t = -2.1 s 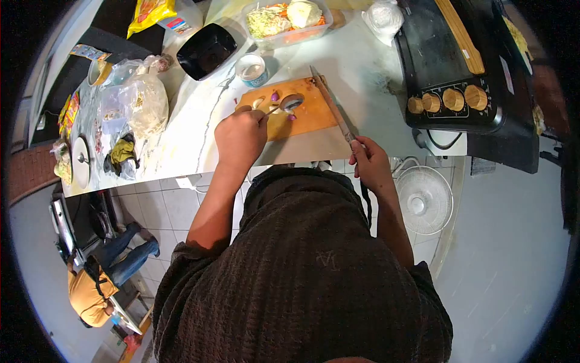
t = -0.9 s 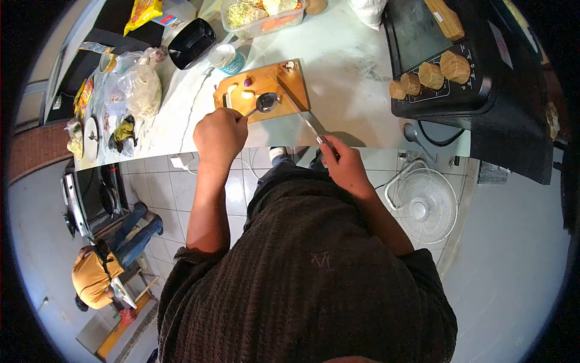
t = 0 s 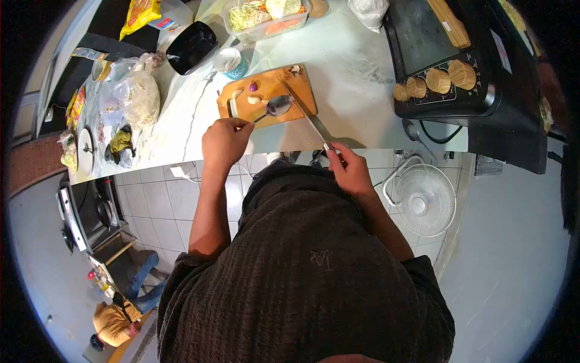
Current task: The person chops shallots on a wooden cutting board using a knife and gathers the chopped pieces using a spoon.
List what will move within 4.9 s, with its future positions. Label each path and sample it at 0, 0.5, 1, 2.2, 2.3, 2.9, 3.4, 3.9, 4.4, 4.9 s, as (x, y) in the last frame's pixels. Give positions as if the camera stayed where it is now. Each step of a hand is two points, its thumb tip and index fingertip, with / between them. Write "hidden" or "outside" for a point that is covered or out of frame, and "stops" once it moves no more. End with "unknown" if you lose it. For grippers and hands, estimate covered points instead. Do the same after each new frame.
long kitchen knife: (311, 123) (309, 117) (303, 111) (308, 110) (307, 108) (296, 99) (294, 94) stops
metal spoon: (267, 113) (267, 111) (200, 76) (196, 74) (195, 76) (206, 53) (189, 50) (192, 36) (192, 37) (189, 53)
left hand: (251, 126)/(245, 127) (245, 125)/(240, 126) (182, 97)/(180, 97) (181, 97)/(180, 99) (181, 99)/(182, 103) (188, 75)/(193, 80) (186, 65)/(184, 71) (188, 53)/(183, 55) (192, 55)/(186, 54) (190, 58)/(177, 51)
right hand: (329, 154)/(329, 147) (326, 150)/(328, 144) (321, 142)/(322, 136) (319, 144)/(326, 133) (317, 142)/(327, 128) (299, 134)/(315, 123) (305, 129)/(318, 115) (310, 125)/(325, 107) stops

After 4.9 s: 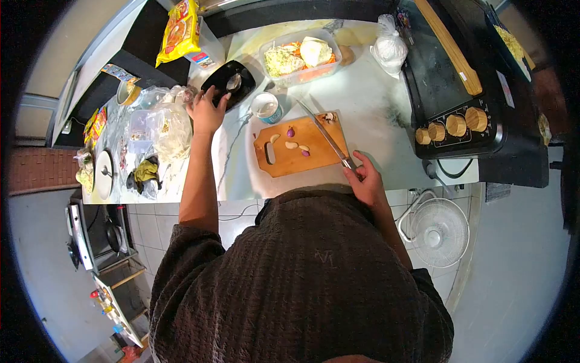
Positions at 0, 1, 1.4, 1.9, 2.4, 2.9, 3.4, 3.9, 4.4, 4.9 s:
long kitchen knife: (330, 141) (337, 140) (343, 140) (339, 139) (341, 138) (338, 139) (336, 141) (326, 142) stops
metal spoon: (225, 92) (226, 104) stops
small purple shallot: (305, 153) (305, 153) (308, 156) (315, 148) (323, 140) stops
left hand: (227, 98)/(213, 88) (287, 153)/(289, 145) (305, 159)/(304, 153) (304, 147)/(302, 140) (313, 133)/(310, 132) (285, 139)/(280, 136) (322, 144)/(319, 140) (318, 142)/(317, 139) stops
right hand: (345, 172)/(354, 155) (348, 174)/(350, 173) (357, 175)/(358, 176) (353, 167)/(356, 175) (355, 168)/(357, 175) (354, 168)/(355, 177) (350, 171)/(351, 176) (340, 170)/(343, 172) (340, 168)/(343, 174) (336, 167)/(342, 173)

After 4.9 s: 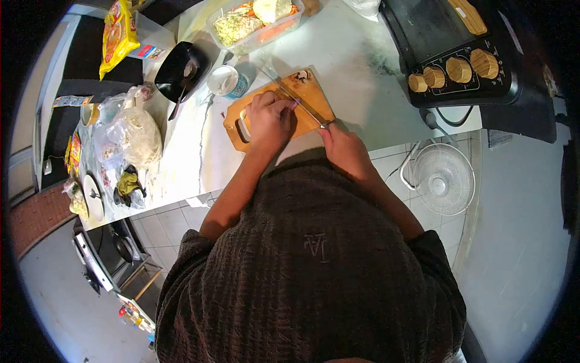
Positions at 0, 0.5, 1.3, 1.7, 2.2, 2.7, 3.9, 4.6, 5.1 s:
long kitchen knife: (302, 103) (305, 108) (304, 106) (302, 105) (302, 105) (306, 105) (304, 107) (306, 109) (309, 113)

